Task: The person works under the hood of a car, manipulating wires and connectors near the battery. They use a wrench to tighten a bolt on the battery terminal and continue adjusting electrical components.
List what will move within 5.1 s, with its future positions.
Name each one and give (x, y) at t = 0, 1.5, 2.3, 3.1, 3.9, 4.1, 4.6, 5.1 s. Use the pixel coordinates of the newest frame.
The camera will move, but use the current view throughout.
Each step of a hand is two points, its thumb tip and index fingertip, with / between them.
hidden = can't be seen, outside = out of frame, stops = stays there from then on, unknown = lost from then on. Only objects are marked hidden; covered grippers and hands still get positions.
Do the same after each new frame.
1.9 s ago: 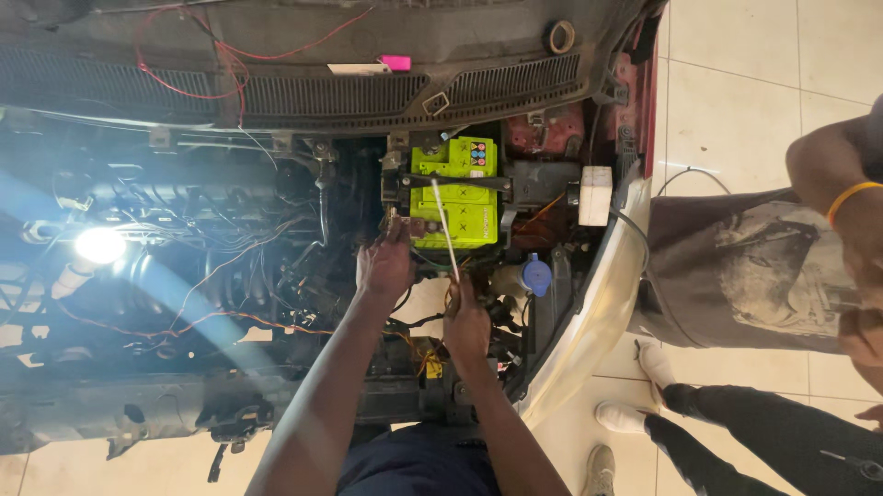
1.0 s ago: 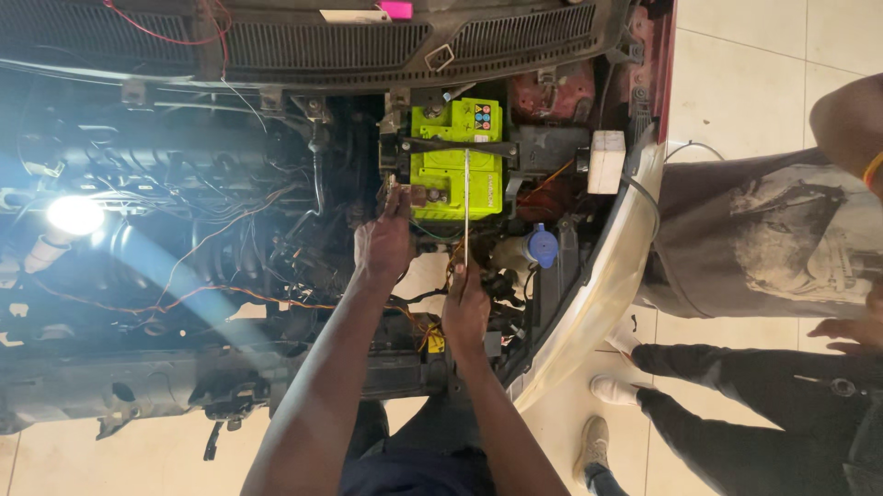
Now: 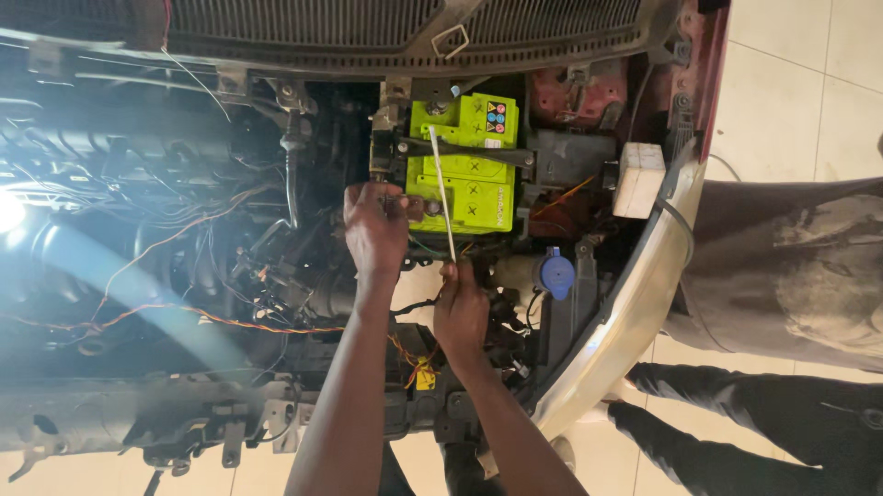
long screwdriver with green handle: (448, 227) (504, 232) (442, 156) (448, 151) (447, 149) (446, 147) (450, 148) (461, 78)
left hand: (398, 200)/(392, 193) (432, 220)/(433, 198) (437, 222)/(440, 206) (434, 235)/(445, 205) (438, 221)/(442, 205) (434, 233)/(441, 205) (440, 215)/(443, 201) (437, 201)/(410, 170)
right hand: (447, 269)/(444, 269) (488, 265)/(484, 260) (473, 179)/(476, 165) (477, 180)/(477, 164) (477, 177)/(477, 162) (476, 177)/(478, 160) (468, 174)/(475, 161) (495, 103)/(482, 73)

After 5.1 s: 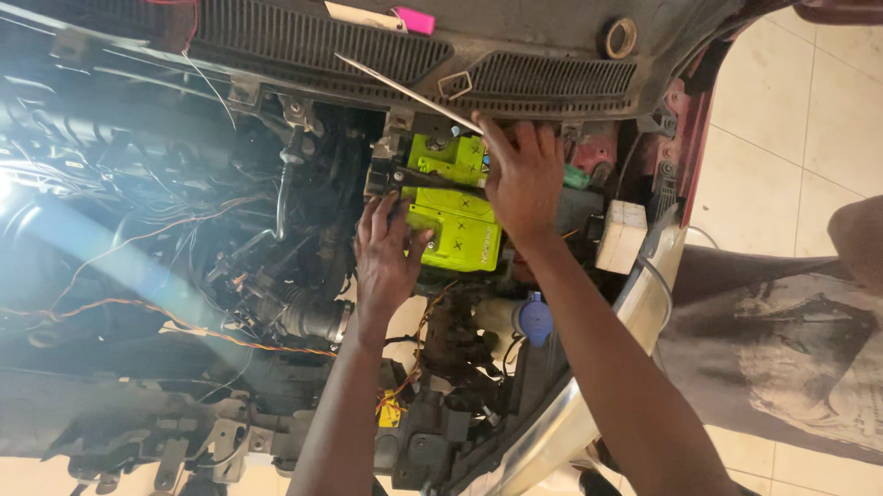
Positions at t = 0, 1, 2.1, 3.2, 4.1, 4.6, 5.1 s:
long screwdriver with green handle: (462, 121) (442, 104) stops
left hand: (428, 234)/(405, 201) (439, 256)/(406, 201) (400, 257)/(372, 223) (379, 191)/(389, 205) (383, 191)/(388, 210) stops
right hand: (493, 149)/(483, 120) (528, 351)/(540, 325) (495, 344)/(525, 312) (498, 345)/(526, 315) (515, 329)/(522, 306) (457, 138)/(468, 112) (467, 136)/(474, 120)

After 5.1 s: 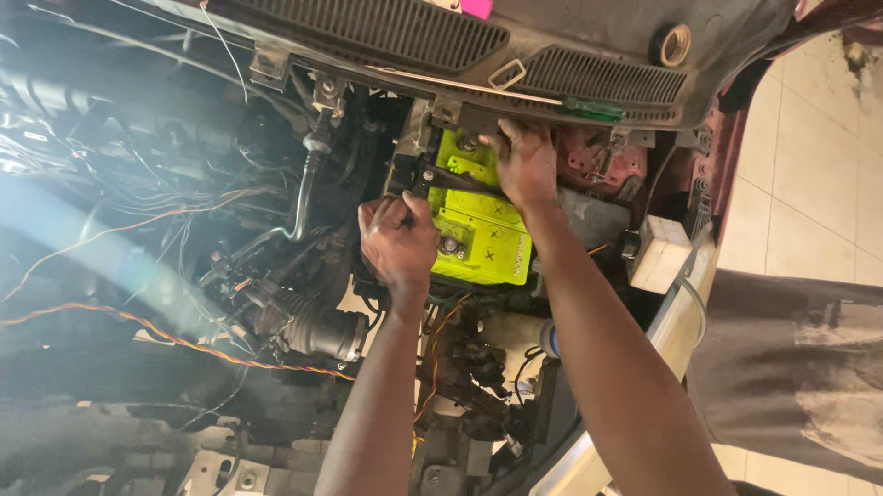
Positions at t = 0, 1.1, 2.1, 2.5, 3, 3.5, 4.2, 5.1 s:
left hand: (408, 194)/(411, 214) (408, 193)/(412, 214) (422, 222)/(419, 221) (343, 384)/(335, 354) (346, 413)/(332, 395) (346, 412)/(333, 408) (349, 414)/(341, 414) (348, 413)/(345, 421)
right hand: (491, 138)/(500, 122) (476, 172)/(496, 149) (483, 172)/(495, 154) (482, 171)/(493, 154) (483, 171)/(489, 155) (473, 193)/(483, 172) (470, 201)/(481, 171) (472, 203)/(481, 171)

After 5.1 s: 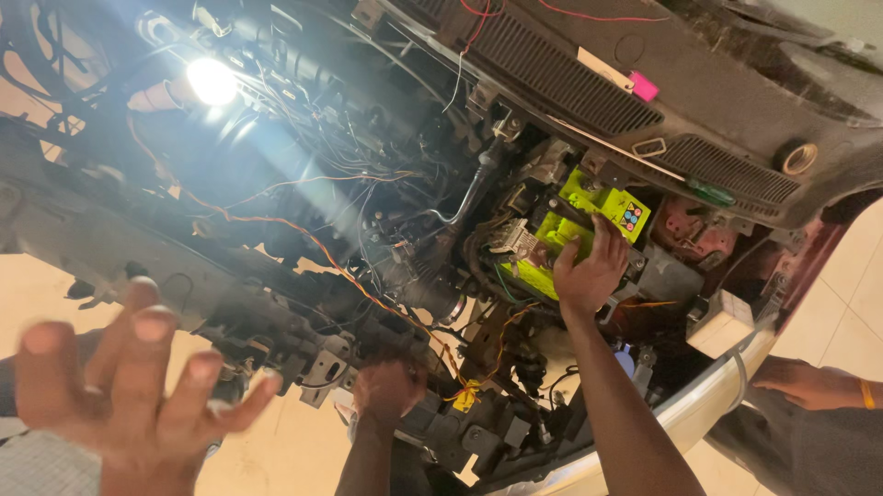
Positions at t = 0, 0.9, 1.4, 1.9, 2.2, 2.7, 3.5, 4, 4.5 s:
left hand: (421, 368)/(414, 373) (418, 369)/(408, 372) (417, 368)/(407, 367) (442, 307)/(438, 291) (464, 273)/(458, 243) (452, 246)/(450, 229) (479, 205)/(468, 184) (473, 207)/(472, 196) (492, 226)/(496, 198)
right hand: (579, 237)/(596, 214) (496, 248)/(530, 235) (517, 266)/(531, 230) (523, 262)/(535, 218) (523, 268)/(534, 225) stops

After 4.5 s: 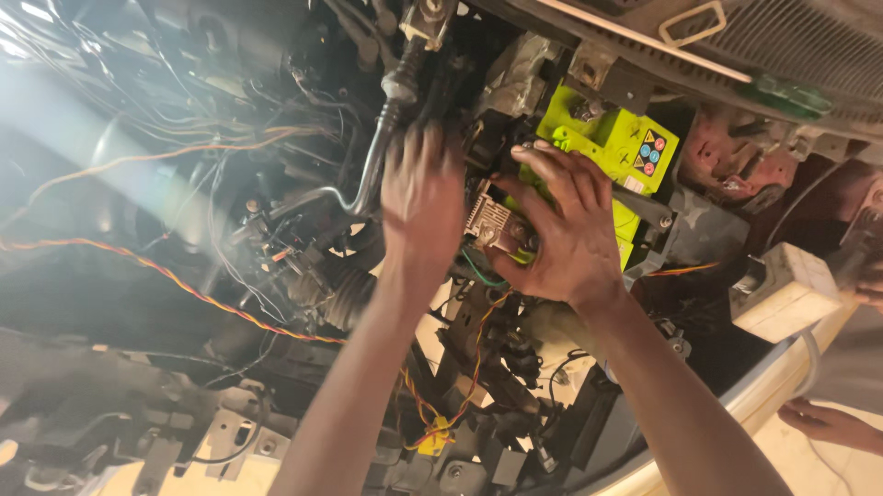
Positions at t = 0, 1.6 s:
left hand: (440, 183)/(440, 140) (470, 274)/(453, 268)
right hand: (498, 244)/(499, 180) (392, 90)/(407, 45)

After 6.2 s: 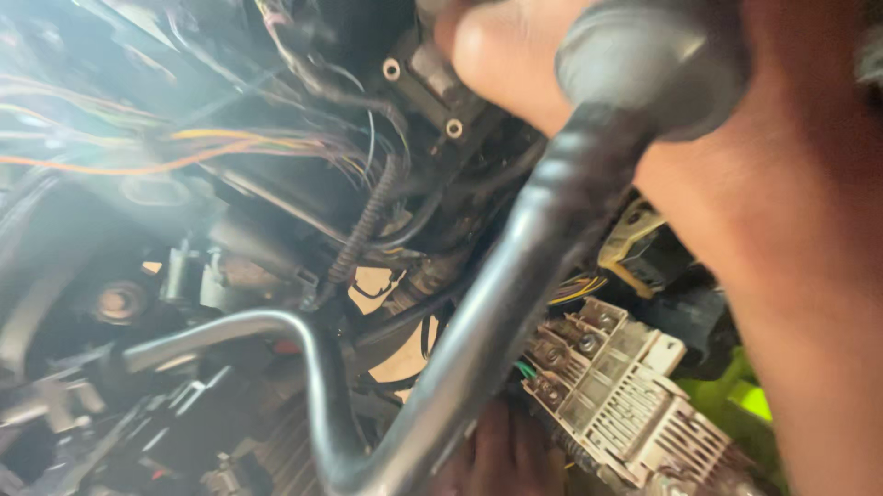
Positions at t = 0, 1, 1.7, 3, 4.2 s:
left hand: (538, 418)/(507, 397) (526, 391)/(505, 381) (503, 288)/(460, 165) (482, 128)/(499, 13) (501, 167)/outside
right hand: (594, 101)/outside (475, 40)/outside (450, 50)/outside (502, 80)/outside (506, 97)/outside

